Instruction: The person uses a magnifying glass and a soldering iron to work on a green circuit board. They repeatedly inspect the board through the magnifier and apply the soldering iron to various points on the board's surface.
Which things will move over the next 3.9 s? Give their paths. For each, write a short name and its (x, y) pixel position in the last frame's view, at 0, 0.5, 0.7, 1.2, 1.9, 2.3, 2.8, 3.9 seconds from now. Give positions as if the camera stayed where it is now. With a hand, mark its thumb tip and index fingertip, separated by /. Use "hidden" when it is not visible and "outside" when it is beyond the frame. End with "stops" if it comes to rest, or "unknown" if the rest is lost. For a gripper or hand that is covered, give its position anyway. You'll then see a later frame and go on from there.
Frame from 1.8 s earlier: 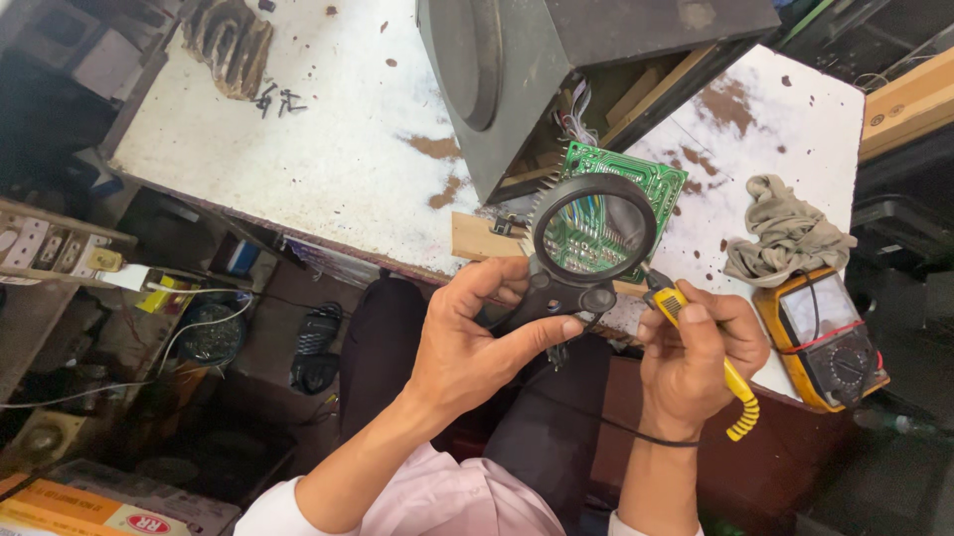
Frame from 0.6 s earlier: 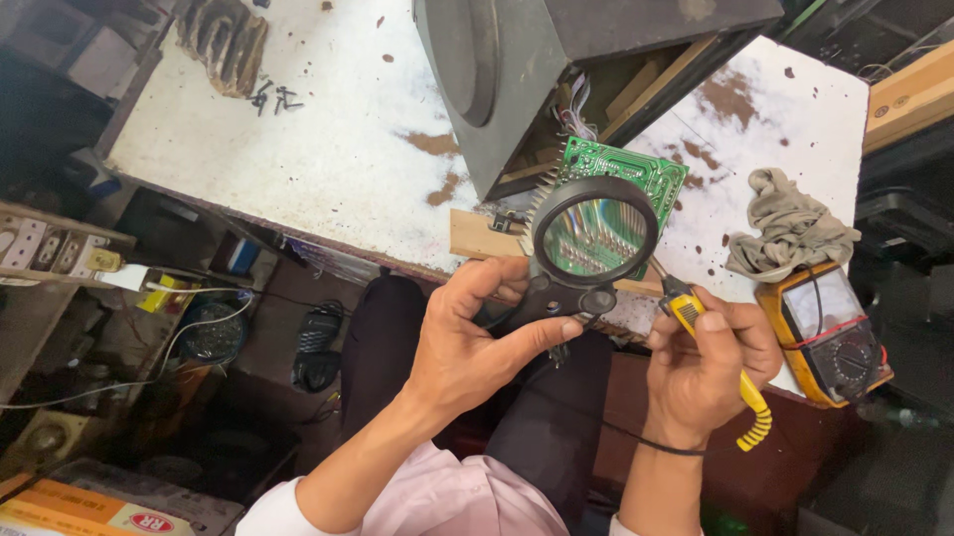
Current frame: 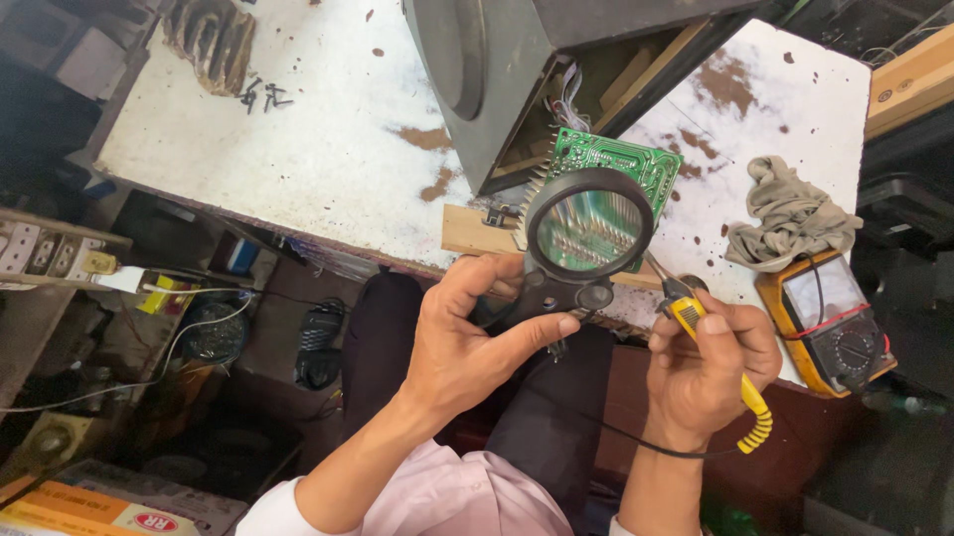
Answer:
black magnifying glass: (575, 253) (576, 251) (577, 246) (581, 239) (576, 242) (575, 243) (575, 244) (536, 208)
yellow soldering iron: (698, 323) (688, 322) (695, 322) (701, 322) (664, 308) (660, 306) (655, 310) (786, 433)
left hand: (568, 328)/(533, 274) (567, 326)/(530, 273) (570, 323)/(528, 269) (576, 313)/(542, 269) (570, 317)/(539, 273) (570, 319)/(537, 272) (569, 320)/(535, 271) (556, 285)/(519, 255)
right hand: (715, 318)/(701, 311) (705, 315)/(697, 304) (713, 314)/(702, 306) (718, 313)/(709, 301) (674, 298)/(669, 290) (668, 295)/(664, 286) (663, 299)/(665, 288) (808, 434)/(785, 427)

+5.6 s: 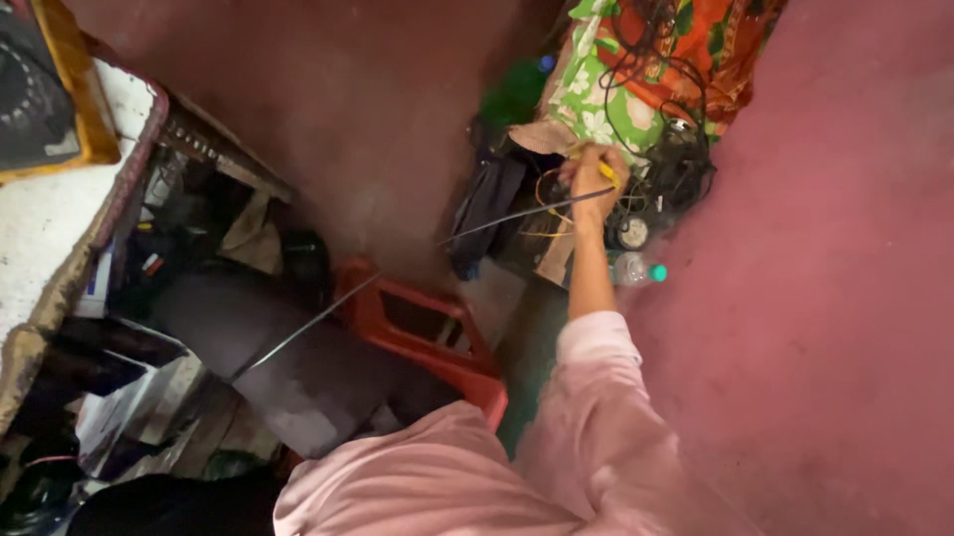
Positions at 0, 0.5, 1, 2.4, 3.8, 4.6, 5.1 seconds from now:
yellow soldering iron: (605, 171) (582, 181) (402, 215) outside outside outside outside
right hand: (588, 131)/(578, 135) (594, 155)/(582, 175) (415, 187)/(400, 219) outside outside outside outside

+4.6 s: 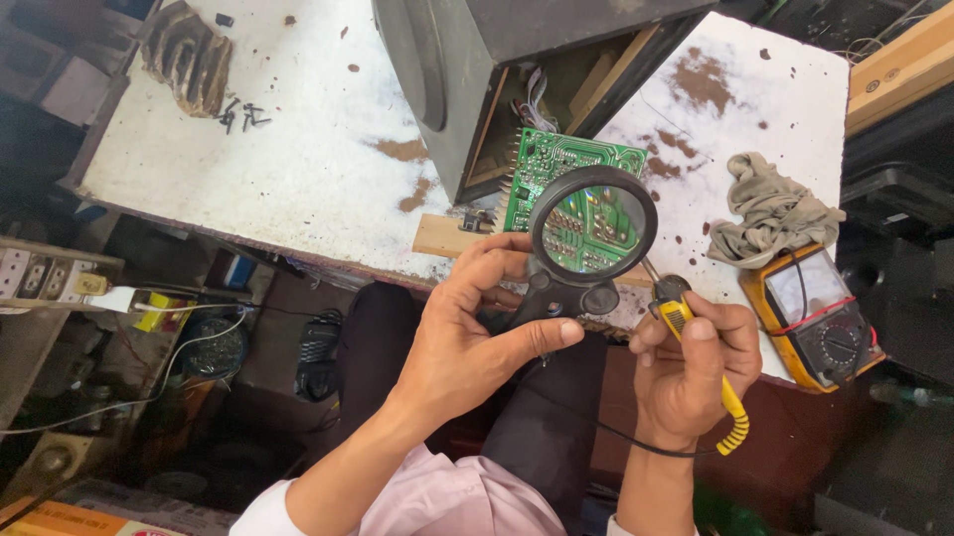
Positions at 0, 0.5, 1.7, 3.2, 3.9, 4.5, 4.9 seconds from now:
black magnifying glass: (580, 253) (580, 252) (578, 249) (583, 251) (590, 256) (602, 266) (614, 277)
yellow soldering iron: (683, 325) (674, 313) (701, 304) (673, 302) (720, 316) (726, 333) (739, 344)
left hand: (574, 333)/(545, 279) (574, 333)/(545, 279) (572, 330)/(543, 277) (576, 328)/(547, 275) (583, 333)/(556, 276) (592, 339)/(564, 282) (599, 348)/(568, 293)
right hand: (703, 326)/(691, 311) (688, 301)/(677, 288) (720, 296)/(703, 283) (686, 287)/(673, 274) (748, 312)/(731, 302) (756, 335)/(736, 320) (768, 345)/(745, 332)

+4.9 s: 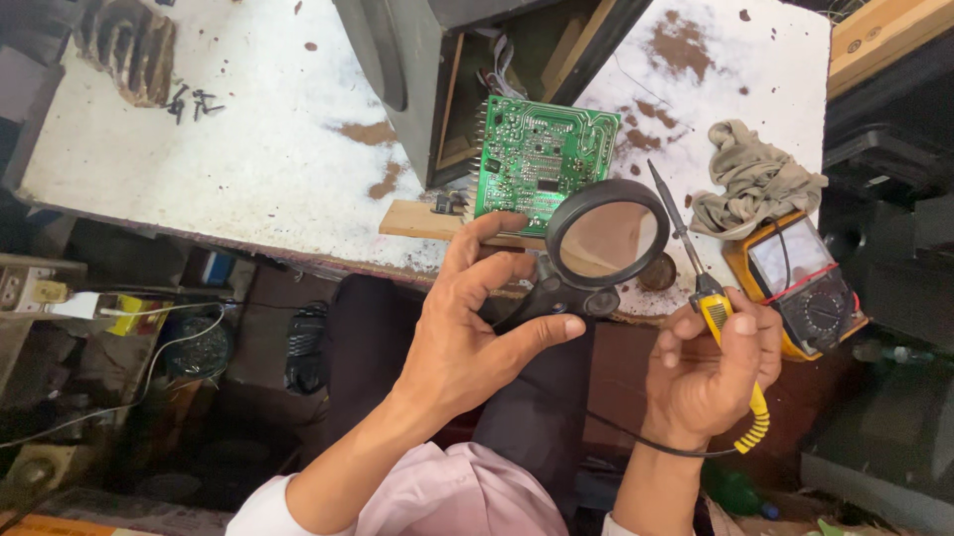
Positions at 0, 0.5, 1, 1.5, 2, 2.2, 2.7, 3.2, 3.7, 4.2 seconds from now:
yellow soldering iron: (721, 320) (711, 339) (756, 372) (741, 376) (729, 359) (733, 360) (690, 383) (654, 352) (653, 343) (669, 350)
right hand: (750, 320)/(727, 308) (734, 335)/(716, 323) (775, 377)/(765, 361) (741, 366)/(745, 354) (727, 348)/(730, 336) (734, 353)/(737, 341) (694, 389)/(708, 373) (656, 355)/(669, 334) (654, 344)/(664, 325) (675, 347)/(681, 334)

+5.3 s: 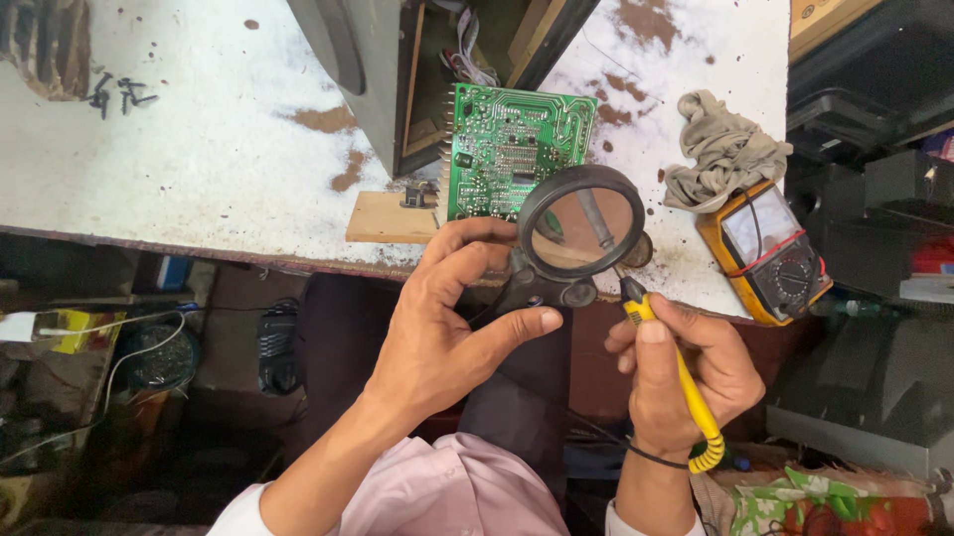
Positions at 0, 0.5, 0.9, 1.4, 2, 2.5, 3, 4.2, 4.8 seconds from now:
yellow soldering iron: (650, 325) (637, 324) (635, 324) (636, 325) (635, 326) (635, 324) (637, 325) (642, 326) (628, 325)
right hand: (655, 322)/(660, 307) (636, 322)/(647, 302) (636, 320)/(646, 301) (638, 320)/(648, 300) (637, 322)/(647, 303) (637, 319)/(647, 299) (638, 320)/(648, 300) (644, 323)/(654, 304) (628, 322)/(642, 301)

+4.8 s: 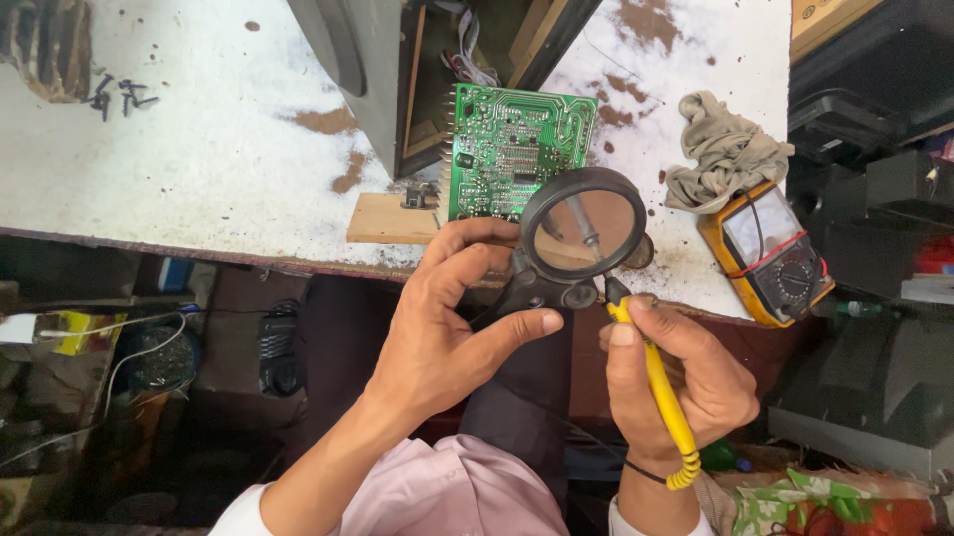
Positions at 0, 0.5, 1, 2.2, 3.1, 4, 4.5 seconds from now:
yellow soldering iron: (629, 326) (628, 325) (675, 336) (661, 320) (676, 304) (678, 300) (678, 296)
right hand: (630, 324)/(643, 303) (630, 324)/(642, 304) (684, 336)/(690, 324) (670, 317)/(670, 304) (692, 288)/(680, 283) (695, 285)/(684, 278) (697, 281)/(681, 276)

